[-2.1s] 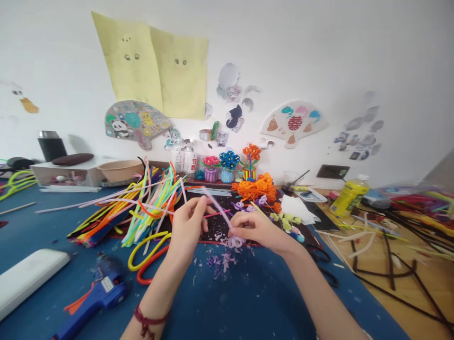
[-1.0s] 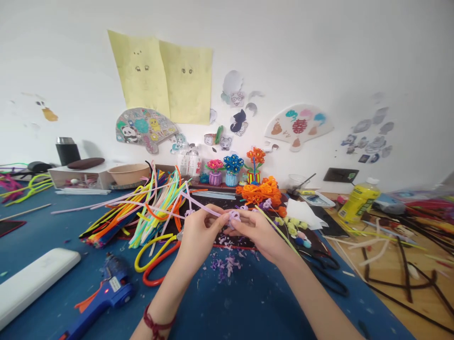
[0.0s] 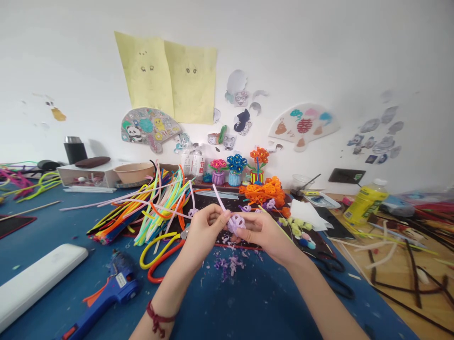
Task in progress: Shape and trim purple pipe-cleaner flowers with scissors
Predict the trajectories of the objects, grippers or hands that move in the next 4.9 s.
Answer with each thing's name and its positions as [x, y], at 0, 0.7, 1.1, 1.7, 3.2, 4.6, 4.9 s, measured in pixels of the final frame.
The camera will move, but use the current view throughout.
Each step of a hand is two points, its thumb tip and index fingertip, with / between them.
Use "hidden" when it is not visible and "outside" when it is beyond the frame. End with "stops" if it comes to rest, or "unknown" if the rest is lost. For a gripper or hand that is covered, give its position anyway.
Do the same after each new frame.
light purple pipe-cleaner flower: [235, 223] [250, 207] [251, 209] [256, 209] [256, 208] [249, 215] [251, 215]
red and yellow handled scissors: [179, 239] [197, 222] [185, 234] [197, 215] [231, 217] stops
left hand: [233, 211]/[228, 223] [197, 224]/[195, 232] [173, 243]/[171, 244] [193, 232]/[189, 234] [229, 229]/[225, 223] [237, 236]/[225, 229] [237, 233]/[224, 229]
right hand: [234, 232]/[224, 217] [244, 213]/[249, 205] [244, 217]/[250, 205] [250, 215]/[254, 205] [244, 213]/[240, 202] [241, 220]/[234, 208] [244, 217]/[237, 203]

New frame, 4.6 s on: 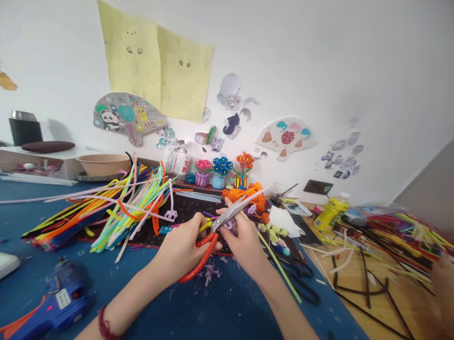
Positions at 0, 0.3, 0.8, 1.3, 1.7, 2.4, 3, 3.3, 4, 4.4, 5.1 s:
left hand: [216, 243]/[204, 236] [217, 241]/[203, 236] [216, 240]/[200, 237] [216, 241]/[204, 236] [215, 240]/[203, 238] [215, 243]/[201, 237] [219, 242]/[206, 241] [217, 241]/[205, 241] [217, 243]/[202, 241] [219, 245]/[206, 246] [216, 242]/[205, 241]
right hand: [222, 226]/[216, 213] [226, 224]/[220, 208] [230, 222]/[229, 196] [226, 226]/[224, 199] [227, 225]/[221, 208] [235, 223]/[235, 192] [227, 224]/[229, 196] [228, 224]/[225, 198] [240, 211]/[238, 212] [241, 210]/[239, 213] [236, 215]/[235, 219]

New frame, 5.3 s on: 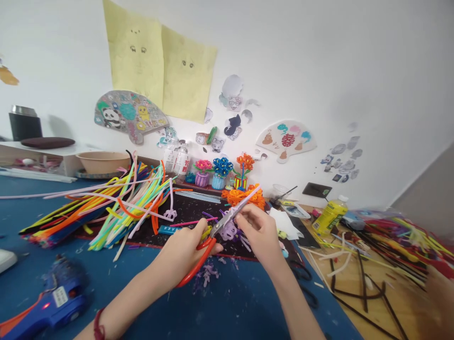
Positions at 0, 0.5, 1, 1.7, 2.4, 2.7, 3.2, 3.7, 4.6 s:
light purple pipe-cleaner flower: [228, 229] [225, 231] [225, 230] [225, 232] [223, 234] [220, 236] stops
right hand: [237, 216]/[236, 221] [231, 219]/[228, 221] [238, 213]/[236, 215] [236, 216]/[234, 220] [234, 218]/[231, 223] [227, 221]/[225, 230] [231, 220]/[227, 224] stops

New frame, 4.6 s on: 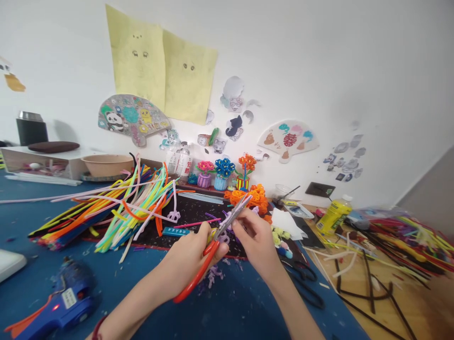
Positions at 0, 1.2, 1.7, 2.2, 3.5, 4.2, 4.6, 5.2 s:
light purple pipe-cleaner flower: [224, 237] [227, 241] [224, 241] [222, 240] [226, 238] [238, 227] [242, 239] [240, 238]
red and yellow handled scissors: [217, 235] [218, 239] [218, 239] [216, 237] [210, 236] [193, 214] [195, 223] [202, 231]
left hand: [221, 246]/[206, 248] [218, 248]/[206, 248] [221, 248]/[210, 249] [221, 250]/[208, 247] [213, 250]/[197, 247] [186, 220]/[180, 211] [179, 225]/[186, 216] [199, 242]/[196, 236]
right hand: [233, 221]/[228, 224] [245, 215]/[243, 222] [242, 219]/[239, 226] [240, 222]/[236, 228] [244, 218]/[245, 226] [260, 208]/[259, 215] [265, 207]/[263, 214] [266, 208]/[265, 212]

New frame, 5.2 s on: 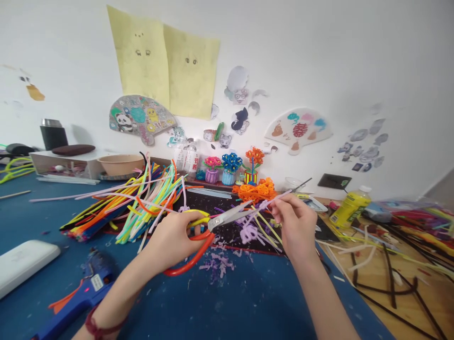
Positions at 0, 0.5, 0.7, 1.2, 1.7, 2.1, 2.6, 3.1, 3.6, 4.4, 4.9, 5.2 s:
light purple pipe-cleaner flower: [249, 230] [224, 248] [223, 259] [219, 260] [210, 236] [215, 231] [219, 231] [219, 233] [224, 226] [230, 215] [238, 209] [248, 205]
red and yellow handled scissors: [211, 224] [207, 224] [207, 227] [209, 230] [181, 204] [177, 202] [188, 207] [193, 217] [208, 232] [177, 211] stops
left hand: [209, 234]/[206, 229] [227, 234]/[216, 231] [229, 237]/[217, 233] [231, 244]/[218, 238] [208, 214]/[199, 215] [207, 212]/[199, 214] [218, 227]/[206, 219] [221, 230]/[206, 223] [198, 238]/[200, 232] [211, 220]/[196, 220] [213, 222]/[201, 221] [214, 223]/[200, 222]
right hand: [274, 200]/[273, 205] [246, 214]/[246, 223] [243, 217]/[244, 228] [245, 214]/[244, 225] [206, 265]/[207, 221] [215, 239]/[209, 224] [217, 239]/[211, 222] [213, 257]/[210, 225] [210, 243]/[207, 228] [226, 220]/[226, 211] [234, 211]/[237, 207] [244, 205]/[246, 204]

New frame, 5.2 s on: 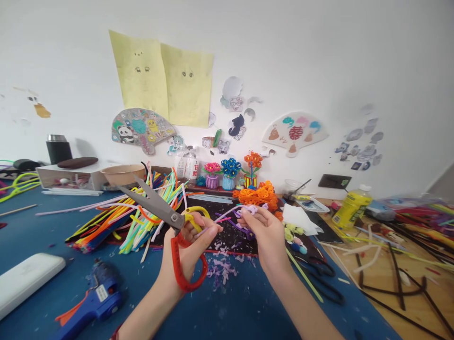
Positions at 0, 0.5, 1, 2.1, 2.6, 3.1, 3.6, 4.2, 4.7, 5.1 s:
light purple pipe-cleaner flower: [248, 210] [256, 205] [230, 226] [216, 257] [212, 263] [206, 256] [206, 249] [210, 250] [206, 261] [210, 258]
red and yellow handled scissors: [177, 221] [166, 219] [179, 219] [174, 210] [168, 213] [164, 211] [161, 213] [157, 212] stops
left hand: [214, 228]/[201, 228] [199, 218]/[186, 221] [212, 222]/[203, 227] [206, 218]/[195, 221] [201, 218]/[190, 223] [199, 214]/[191, 228] [193, 213]/[188, 221] [188, 211]/[182, 217] [187, 208]/[182, 214] [190, 213]/[176, 219]
right hand: [244, 209]/[246, 208] [249, 207]/[259, 201] [229, 230]/[230, 223] [215, 250]/[213, 248] [214, 260]/[212, 255] [210, 258]/[203, 263] [213, 252]/[204, 261] [213, 262]/[206, 241] [208, 272]/[202, 249] [213, 275]/[202, 251]

